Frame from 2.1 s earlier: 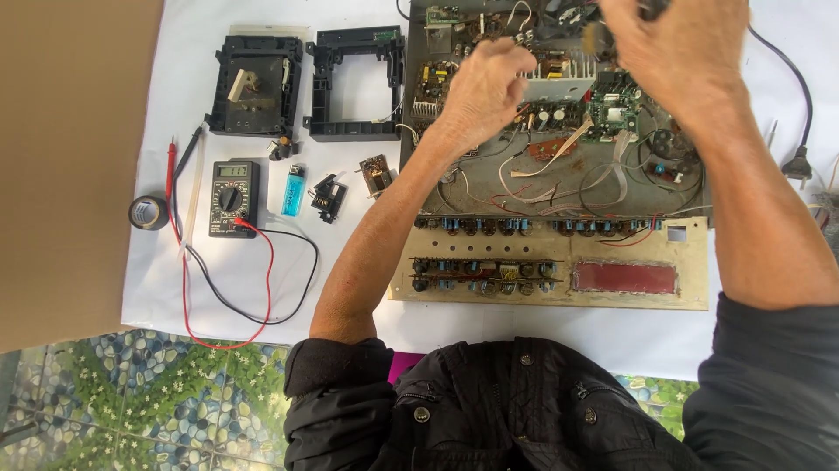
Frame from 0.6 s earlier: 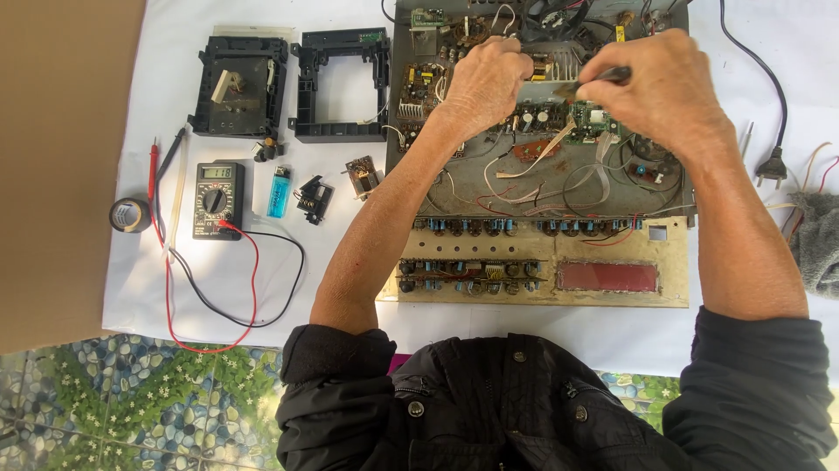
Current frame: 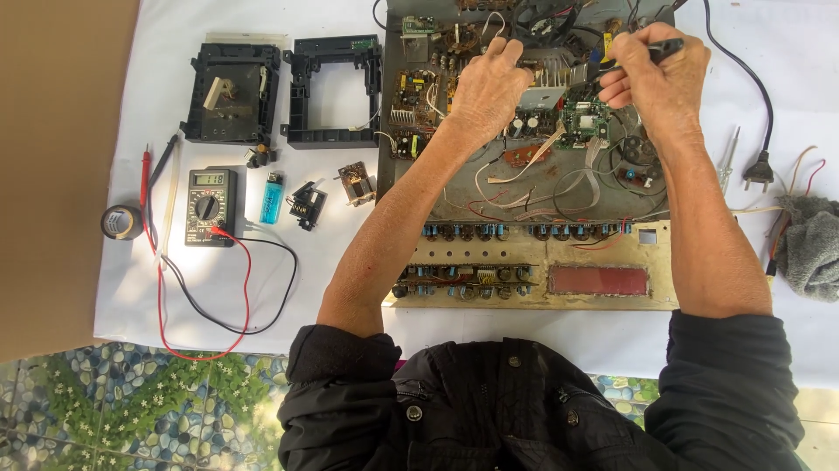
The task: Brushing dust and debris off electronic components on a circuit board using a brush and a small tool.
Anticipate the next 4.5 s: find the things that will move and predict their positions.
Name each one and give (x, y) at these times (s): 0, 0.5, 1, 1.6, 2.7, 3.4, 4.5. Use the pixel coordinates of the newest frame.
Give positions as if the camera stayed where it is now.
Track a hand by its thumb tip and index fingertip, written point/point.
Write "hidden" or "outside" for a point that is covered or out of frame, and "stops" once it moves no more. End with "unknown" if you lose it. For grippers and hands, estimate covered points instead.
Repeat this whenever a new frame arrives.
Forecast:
black-handled paintbrush: (621, 63) (640, 65) (630, 60) (644, 47) (656, 41) (647, 40) (643, 35)
left hand: (498, 98)/(513, 94) (510, 109)/(512, 95) (514, 115)/(515, 101) (513, 123)/(515, 91) stops
right hand: (619, 36)/(612, 52) (635, 57)/(637, 58) (633, 45)/(636, 48) (642, 48)/(642, 43) (651, 29)/(664, 32) (645, 19)/(660, 34) (635, 20)/(644, 22)

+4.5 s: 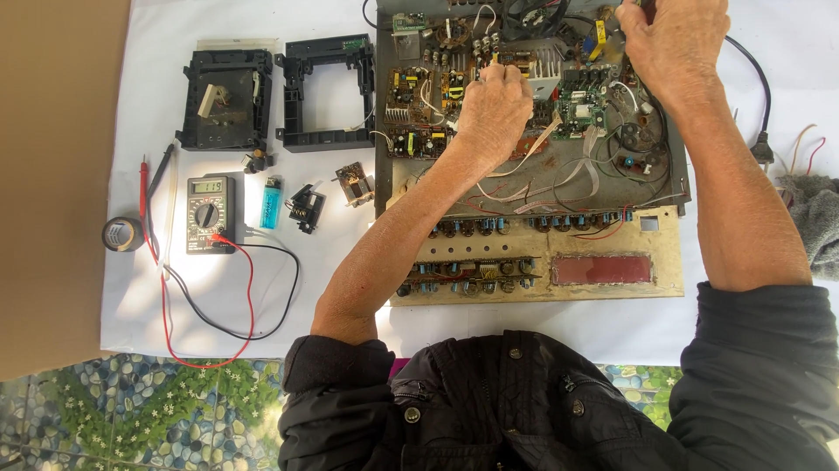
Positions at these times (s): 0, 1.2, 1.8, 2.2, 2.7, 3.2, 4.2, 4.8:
black-handled paintbrush: (632, 24) (625, 53) (641, 43) (647, 46) (651, 47) (609, 63) (612, 69) (613, 71)
right hand: (623, 9)/(632, 10) (610, 29)/(616, 47) (630, 21)/(631, 33) (640, 19)/(637, 40) (644, 22)/(644, 40) (588, 43)/(596, 62) (608, 44)/(607, 57) (614, 45)/(613, 56)

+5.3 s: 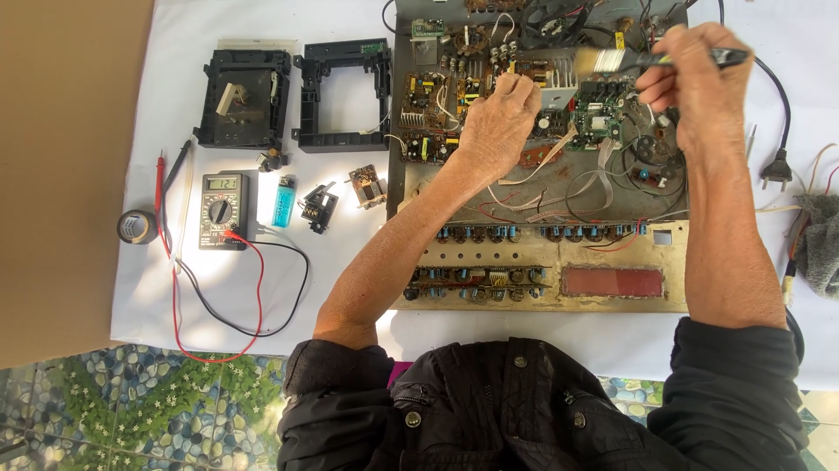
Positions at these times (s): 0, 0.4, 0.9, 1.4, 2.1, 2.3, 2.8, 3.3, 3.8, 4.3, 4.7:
black-handled paintbrush: (658, 59) (660, 62) (644, 71) (649, 53) (606, 68) (612, 47) (597, 60) (598, 42) stops
right hand: (659, 33)/(653, 50) (673, 33)/(663, 51) (656, 39)/(650, 57) (640, 33)/(639, 49) (593, 37)/(597, 56) (600, 29)/(599, 49) (584, 37)/(590, 52) (590, 22)/(594, 35) stops

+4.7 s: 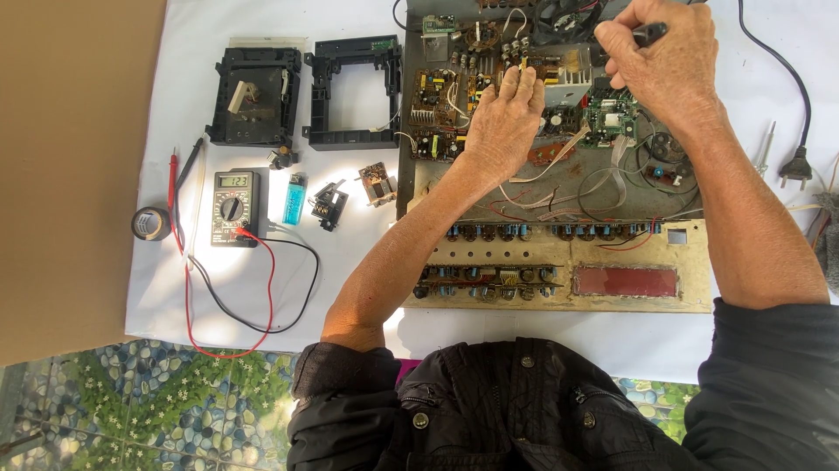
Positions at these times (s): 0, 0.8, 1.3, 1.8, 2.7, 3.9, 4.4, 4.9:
black-handled paintbrush: (616, 43) (646, 48) (634, 52) (625, 41) (592, 85) (569, 54) (544, 75) (531, 90)
left hand: (517, 130)/(537, 81) (515, 132)/(538, 81) (515, 130)/(538, 81) (515, 131)/(539, 81) (525, 123)/(538, 75) (471, 178)/(481, 171) (482, 234)/(493, 218) (489, 254)/(498, 238)
right hand: (603, 25)/(606, 40) (632, 27)/(634, 45) (623, 26)/(628, 43) (614, 21)/(615, 34) (571, 94)/(583, 93) (545, 53)/(558, 53) (529, 72)/(541, 76) (521, 103)/(529, 96)

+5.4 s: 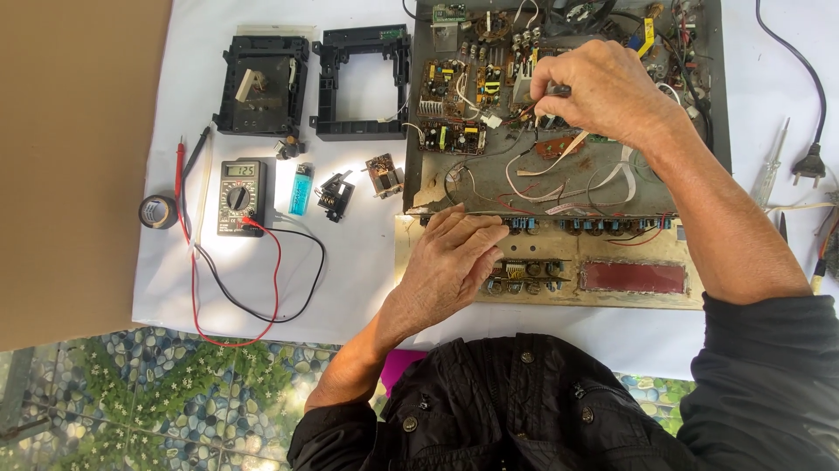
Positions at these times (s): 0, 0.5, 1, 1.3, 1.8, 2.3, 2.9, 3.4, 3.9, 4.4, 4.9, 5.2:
black-handled paintbrush: (543, 98) (518, 93) (587, 85) (589, 83) (623, 94) (650, 65) (656, 64) (652, 62) (651, 72) (647, 85) (643, 81) (645, 91)
left hand: (495, 247)/(505, 232) (504, 259)/(512, 242) (511, 264)/(520, 247) (507, 266)/(513, 251) (518, 272)/(527, 254) (514, 271)/(520, 253) (514, 275)/(520, 258) (510, 276)/(516, 260) (509, 278)/(515, 261) (523, 279)/(530, 263) (529, 286)/(536, 269) (530, 282)/(536, 265)
right hand: (537, 110)/(540, 98) (504, 105)/(508, 93) (575, 99)/(583, 96) (574, 98)/(582, 96) (611, 97)/(619, 97) (634, 57)/(640, 63) (646, 45)/(650, 54) (650, 33)/(649, 61) (635, 48)/(640, 71) (646, 56)/(649, 71) (632, 52)/(635, 71) (634, 66)/(640, 83)

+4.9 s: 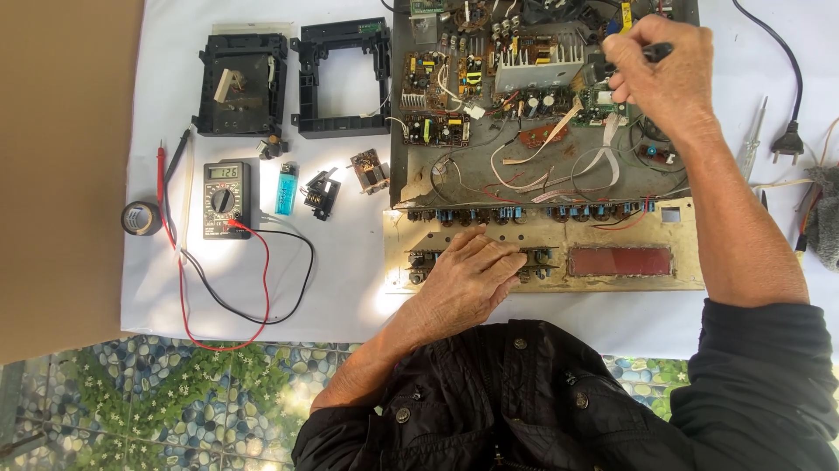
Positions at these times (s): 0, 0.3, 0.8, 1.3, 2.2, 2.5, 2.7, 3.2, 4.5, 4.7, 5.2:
black-handled paintbrush: (620, 67) (623, 77) (620, 61) (602, 67) (585, 72) (570, 72) (566, 70) (560, 73) (581, 92) (562, 95) (546, 91)
left hand: (517, 276)/(523, 259) (518, 272)/(523, 255) (513, 260)/(516, 249) (513, 262)/(516, 249) (498, 239)/(499, 231) (498, 241)/(500, 232) (498, 239)/(499, 232) (493, 233)/(493, 226) (486, 231)/(489, 226) stops
right hand: (608, 39)/(612, 58) (611, 52)/(618, 69) (610, 34)/(609, 66) (588, 39)/(592, 61) (571, 53)/(585, 65) (553, 65)/(562, 72) (548, 68)/(563, 72) (543, 73)/(559, 74) (560, 75)/(565, 86) (549, 88)/(557, 95) (528, 95)/(551, 101)

